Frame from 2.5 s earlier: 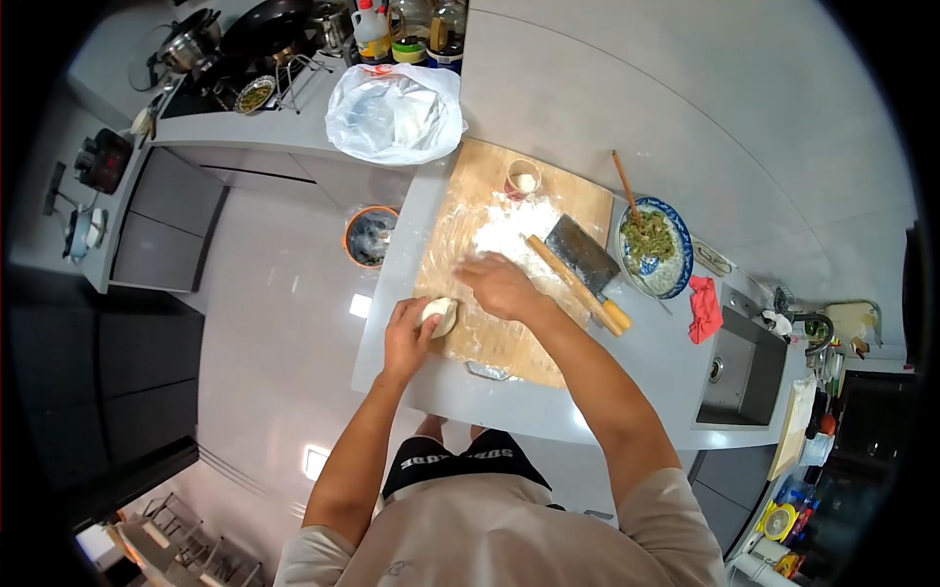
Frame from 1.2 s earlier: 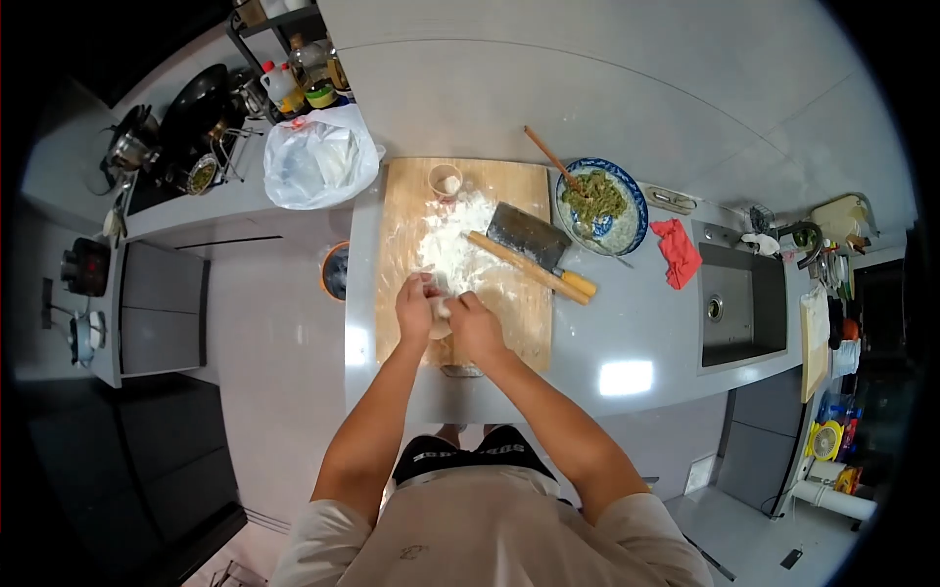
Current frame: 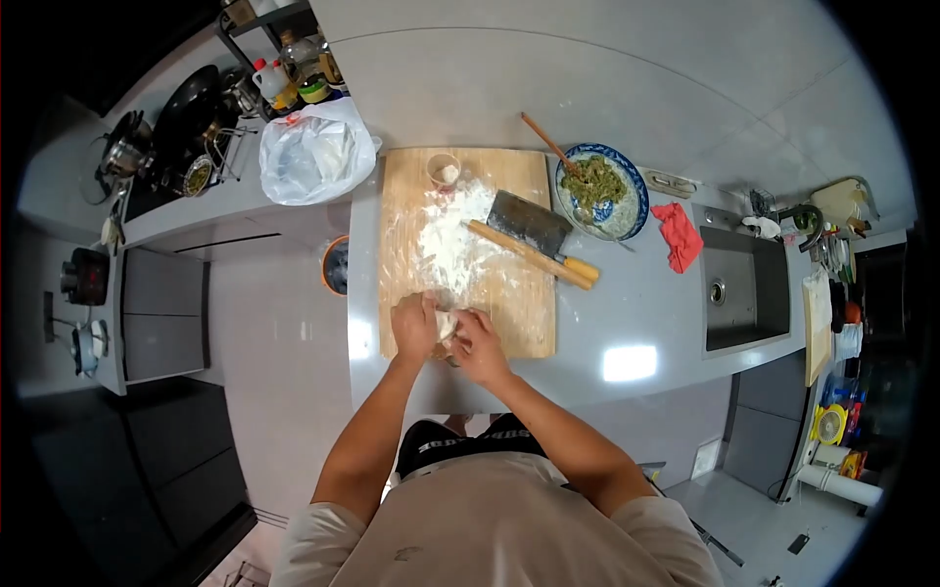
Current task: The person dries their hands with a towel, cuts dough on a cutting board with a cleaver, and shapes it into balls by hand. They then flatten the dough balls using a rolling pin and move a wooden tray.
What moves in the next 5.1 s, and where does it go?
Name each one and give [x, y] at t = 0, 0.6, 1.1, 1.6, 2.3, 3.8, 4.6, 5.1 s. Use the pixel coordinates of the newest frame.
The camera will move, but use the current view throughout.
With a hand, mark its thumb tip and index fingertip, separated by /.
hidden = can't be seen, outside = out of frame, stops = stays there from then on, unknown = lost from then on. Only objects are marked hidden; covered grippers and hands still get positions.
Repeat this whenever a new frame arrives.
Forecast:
white dough lump: [445, 326] [455, 322] [466, 316] [461, 324] [456, 299] [486, 314] stops
left hand: [428, 291]/[435, 305] [443, 294]/[442, 301] [456, 289]/[457, 300] [447, 290]/[450, 302] [446, 269]/[442, 273] [469, 316]/[472, 304] [610, 325]/[619, 319] [706, 307]/[711, 301]
right hand: [447, 342]/[446, 317] [462, 331]/[462, 312] [473, 336]/[479, 308] [466, 339]/[467, 314] [463, 304]/[466, 287] [503, 294]/[507, 290] [668, 319]/[664, 316] [737, 298]/[734, 293]

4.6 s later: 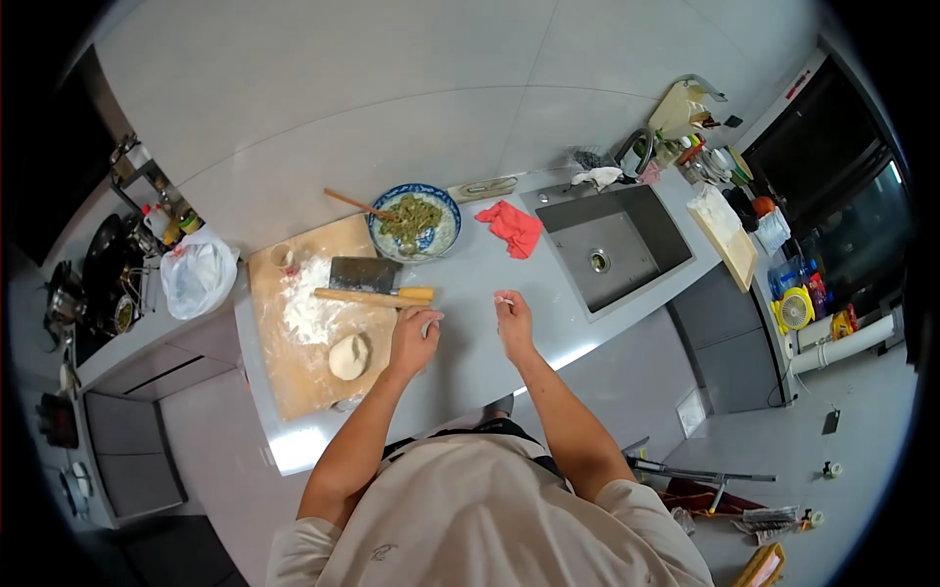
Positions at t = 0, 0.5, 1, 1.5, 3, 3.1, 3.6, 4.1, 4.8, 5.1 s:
white dough lump: [348, 357] [348, 357] [348, 357] [348, 357] [319, 363] [317, 365] [322, 362] [329, 357] [322, 360] [322, 353]
wooden rolling pin: [370, 298] [370, 298] [370, 298] [370, 298] [370, 298] [370, 298] [370, 298] [370, 298] [320, 310] [330, 290]
left hand: [435, 323]/[440, 316] [540, 271]/[543, 263] [565, 259]/[570, 252] [413, 324]/[414, 312] [319, 360]/[299, 351] [318, 361]/[298, 353] [315, 354]/[300, 347] [307, 334]/[307, 339] [290, 333]/[302, 338] [300, 337]/[302, 336]
right hand: [497, 298]/[494, 297] [583, 249]/[580, 247] [610, 242]/[611, 238] [468, 306]/[466, 300] [337, 337]/[324, 319] [327, 323]/[312, 307] [340, 343]/[328, 329] [326, 352]/[322, 340] [337, 335]/[335, 316] [352, 319]/[351, 298]

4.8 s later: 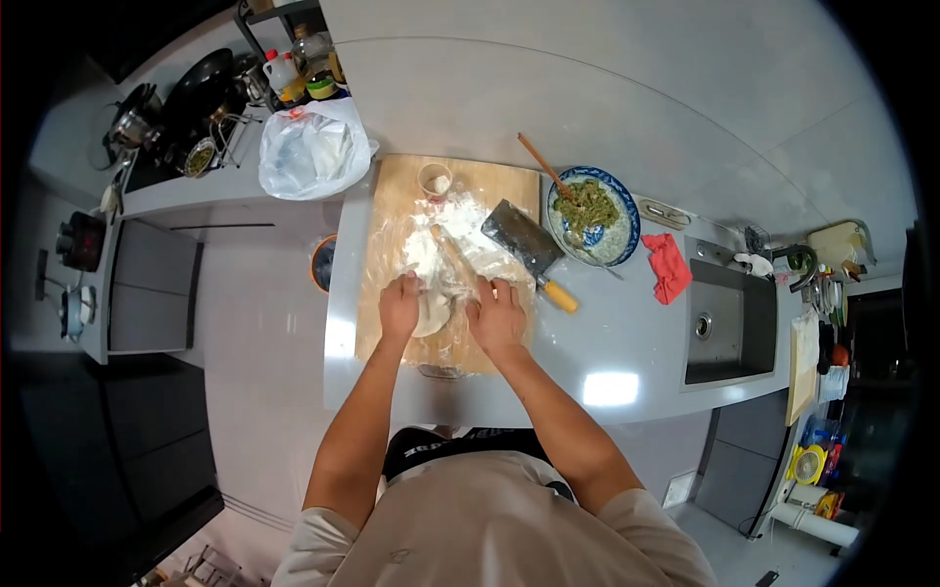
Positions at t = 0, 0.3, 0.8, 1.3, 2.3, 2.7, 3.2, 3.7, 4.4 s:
white dough lump: [430, 313] [435, 307] [429, 323] [426, 321] [420, 330] [428, 301] [439, 304] [443, 299] [437, 327]
wooden rolling pin: [463, 269] [486, 252] [495, 237] stops
left hand: [412, 275]/[421, 283] [423, 286]/[424, 283] [407, 297]/[411, 293] [401, 285]/[417, 287] [392, 286]/[410, 289] [402, 265]/[409, 275] [416, 267]/[417, 276] [424, 269]/[426, 280] [422, 292]/[430, 307]
right hand: [470, 304]/[477, 283] [492, 292]/[502, 269] [435, 328]/[439, 308] [434, 333]/[431, 311] [429, 342]/[427, 322] [432, 311]/[439, 301] [444, 315]/[448, 303] [449, 310]/[450, 292] [442, 341]/[441, 318]

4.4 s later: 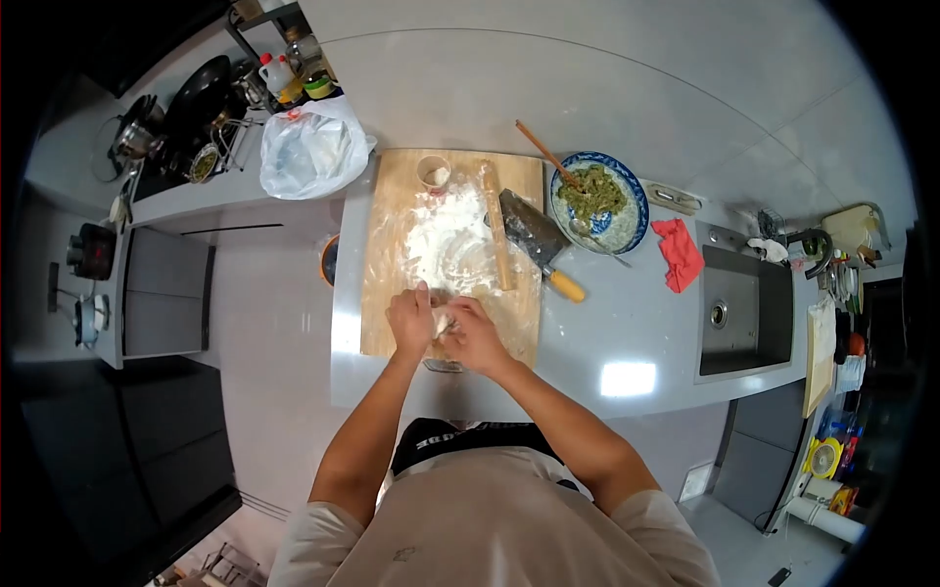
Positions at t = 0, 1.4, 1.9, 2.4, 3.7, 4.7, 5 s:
white dough lump: [441, 321] [446, 285] [437, 308] [417, 323] [431, 320] [452, 298] [459, 291]
left hand: [424, 286]/[433, 301] [424, 254]/[426, 269] [403, 291]/[403, 280] [433, 351]/[427, 306] [408, 329]/[409, 302] [387, 309]/[390, 296] [408, 321]/[408, 298]
right hand: [443, 335]/[442, 312] [458, 299]/[461, 280] [465, 332]/[461, 309] [419, 327]/[421, 307] [444, 332]/[445, 304] [430, 281]/[457, 247] [446, 301]/[460, 277]

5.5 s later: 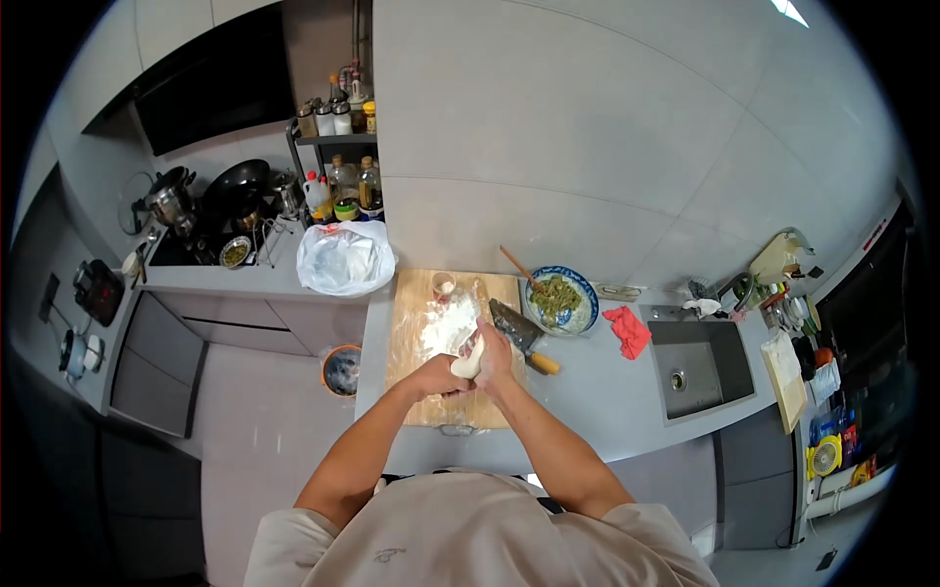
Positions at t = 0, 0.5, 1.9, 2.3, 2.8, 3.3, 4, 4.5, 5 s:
white dough lump: [468, 360] [472, 365] [448, 373] [452, 380] [458, 364] stops
cleaver with wooden handle: [517, 330] [517, 330] [517, 330] [517, 330] [517, 330] [514, 327] [513, 342] [481, 366] [470, 377]
left hand: [472, 387]/[473, 377] [467, 387]/[454, 376] [427, 384]/[433, 362] [448, 393]/[446, 369] [456, 376]/[444, 355] [460, 376]/[451, 355] [454, 385]/[445, 362] [449, 379]/[446, 359] [448, 379]/[450, 361]
right hand: [481, 317]/[478, 334] [493, 317]/[483, 333] [456, 381]/[456, 353] [468, 376]/[466, 355] [507, 362]/[501, 353] [529, 360]/[525, 347] [533, 372]/[534, 351] [502, 394]/[505, 387] [495, 402]/[496, 393]

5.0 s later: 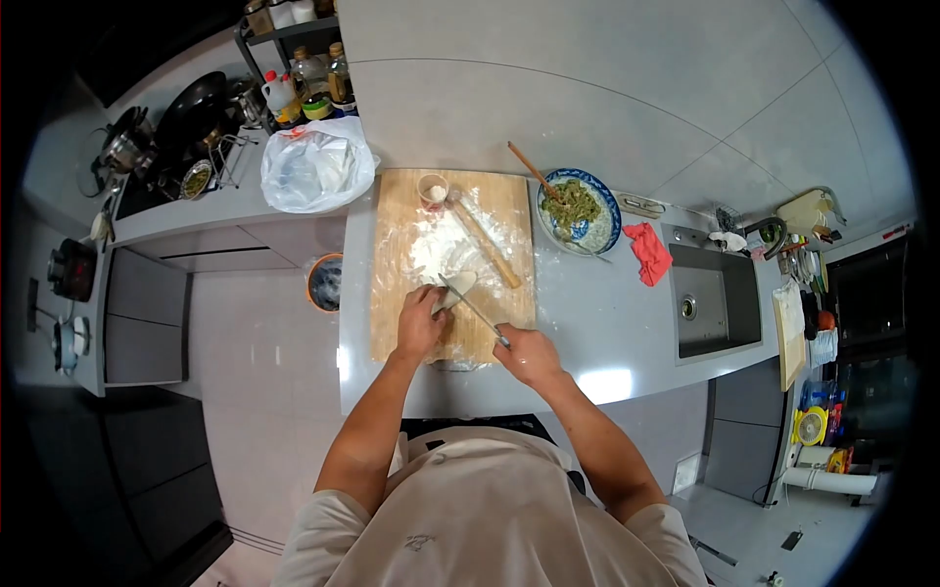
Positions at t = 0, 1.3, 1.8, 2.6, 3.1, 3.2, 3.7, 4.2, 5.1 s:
white dough lump: [454, 289] [430, 313] [418, 294] [412, 229] [415, 229] [415, 229] [415, 229] [416, 227] [454, 304]
small dough piece: hidden [444, 295] [444, 295] [444, 295] [441, 293] [426, 286] [409, 279] stops
cleaver with wooden handle: [470, 307] [452, 318] [492, 277] [511, 237] stops
left hand: [443, 312]/[445, 290] [429, 322]/[428, 305] [417, 303]/[411, 286] [415, 235]/[407, 222] [446, 302]/[441, 280] [432, 296]/[425, 277] [410, 293]/[402, 268] [417, 236]/[406, 215] [454, 305]/[457, 302]
right hand: [501, 346]/[501, 333] [478, 352]/[482, 345] [507, 330]/[509, 304] [499, 267]/[497, 251] [471, 281]/[465, 262] [468, 283]/[463, 266] [474, 283]/[468, 264] [449, 243]/[444, 236] [456, 311]/[453, 296]

